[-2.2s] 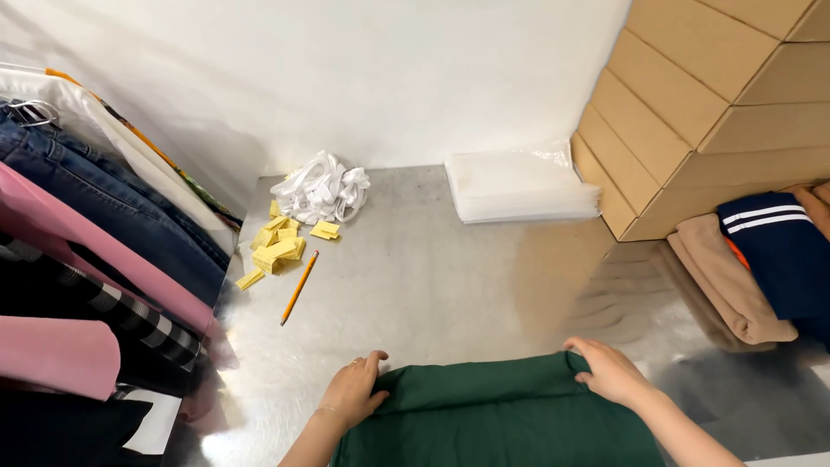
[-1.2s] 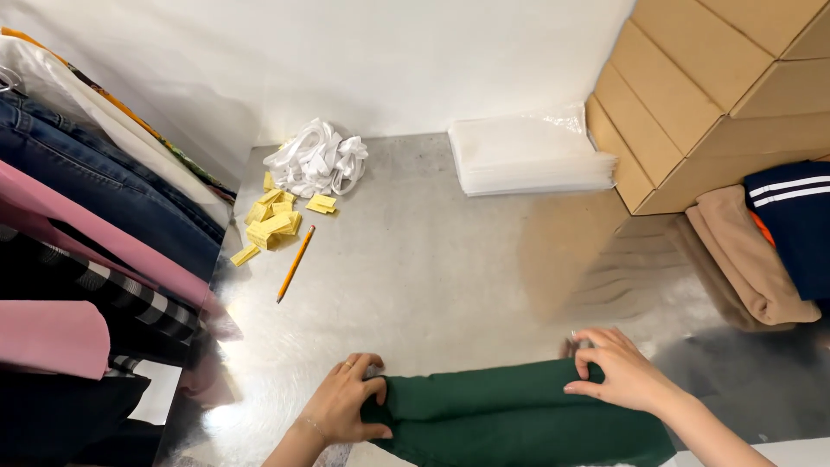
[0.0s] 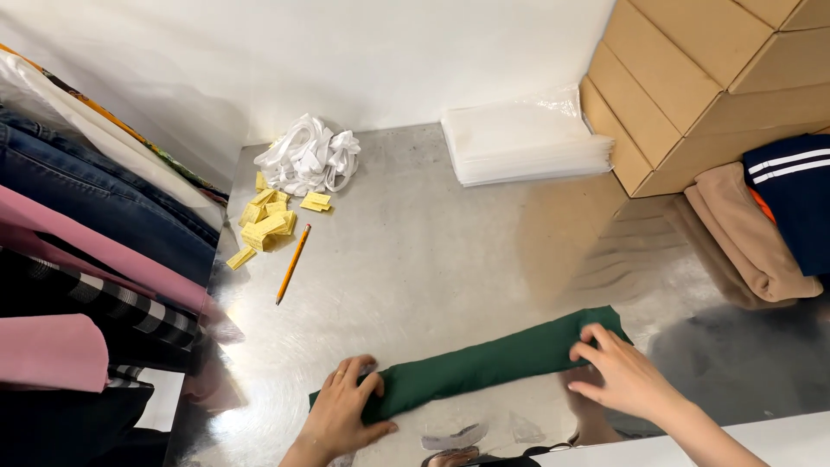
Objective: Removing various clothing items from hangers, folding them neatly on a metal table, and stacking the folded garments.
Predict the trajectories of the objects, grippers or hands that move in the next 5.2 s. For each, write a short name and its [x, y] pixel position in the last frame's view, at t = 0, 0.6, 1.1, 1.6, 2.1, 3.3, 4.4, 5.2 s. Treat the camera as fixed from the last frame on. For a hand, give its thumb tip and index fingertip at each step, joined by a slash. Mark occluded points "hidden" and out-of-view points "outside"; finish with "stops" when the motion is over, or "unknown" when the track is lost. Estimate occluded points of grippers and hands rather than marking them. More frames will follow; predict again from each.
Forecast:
dark green garment: [477, 366] [498, 371] [548, 342] [605, 329] [702, 258] hidden hidden hidden
left hand: [394, 429]/[376, 395] [463, 375]/[458, 387] [532, 333]/[506, 315] [575, 348]/[551, 352] [673, 265]/[645, 276] [396, 410]/[386, 394] outside outside
right hand: [575, 386]/[579, 364] [493, 383]/[470, 392] [569, 383]/[539, 398] [580, 394]/[571, 369] [684, 337]/[677, 324] [473, 329]/[462, 323] outside outside

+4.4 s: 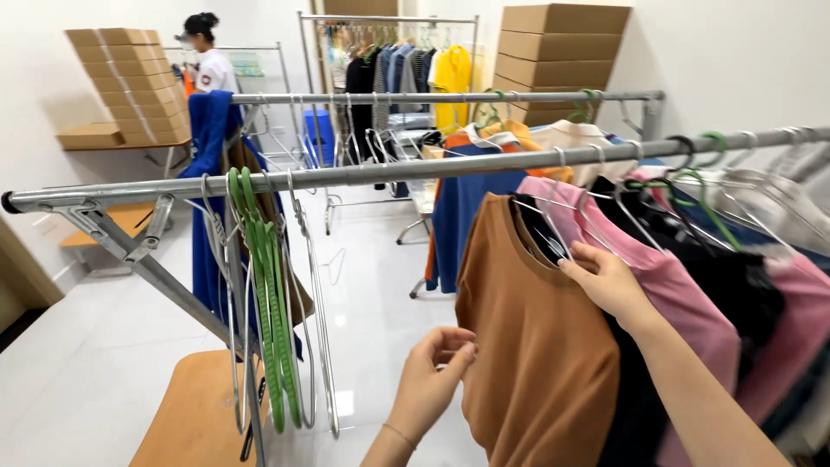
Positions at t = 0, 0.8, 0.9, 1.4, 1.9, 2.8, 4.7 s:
brown T-shirt: [538, 344] [480, 320] [475, 336] [391, 406] [393, 403] outside hidden
white wire hanger: [547, 231] [517, 301] [512, 309] [486, 322] [365, 298] [358, 311] hidden
left hand: [471, 348]/[473, 342] [567, 383]/[534, 387] [551, 406]/[541, 411] [452, 404]/[438, 412] [414, 404]/[412, 419] outside outside
right hand: [563, 264]/[566, 248] [498, 276]/[504, 291] [493, 279]/[499, 293] [438, 284]/[439, 296] [326, 233]/[332, 239] outside unknown

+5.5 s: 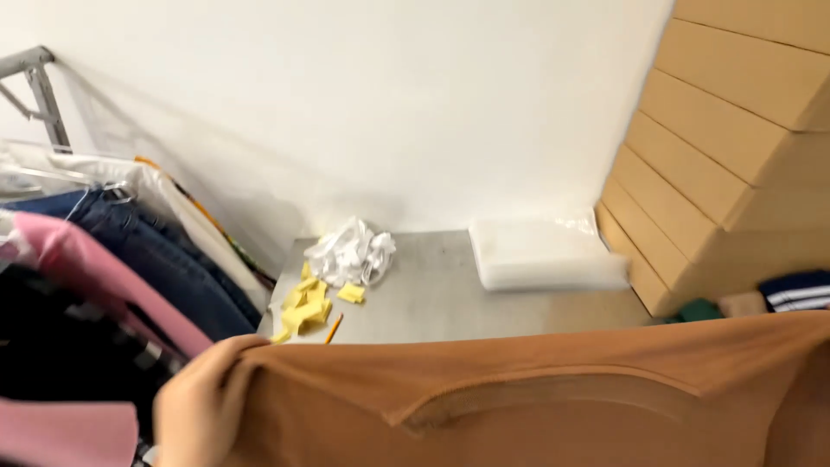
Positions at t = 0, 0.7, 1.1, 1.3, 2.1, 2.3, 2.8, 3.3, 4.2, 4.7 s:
brown T-shirt: [545, 409] [484, 343] [478, 362] [461, 362] [435, 364] [438, 364] [460, 363] [489, 351] [529, 376] [527, 385]
left hand: [252, 352]/[270, 345] [369, 323]/[361, 340] [333, 390]/[319, 371] [286, 405]/[280, 401] [311, 454]/outside [307, 435]/[283, 461] [356, 356]/[358, 365] [439, 371]/[420, 352] [387, 356]/[364, 355] [370, 356]/[357, 370]
right hand: [763, 326]/[751, 315] [597, 318]/[609, 326] [632, 346]/[645, 353] [566, 319]/[568, 310] [471, 361]/[470, 352] [471, 361]/[470, 353] [471, 359]/[470, 350] [472, 356]/[469, 345] [717, 399]/[754, 407] [716, 395]/[725, 417]

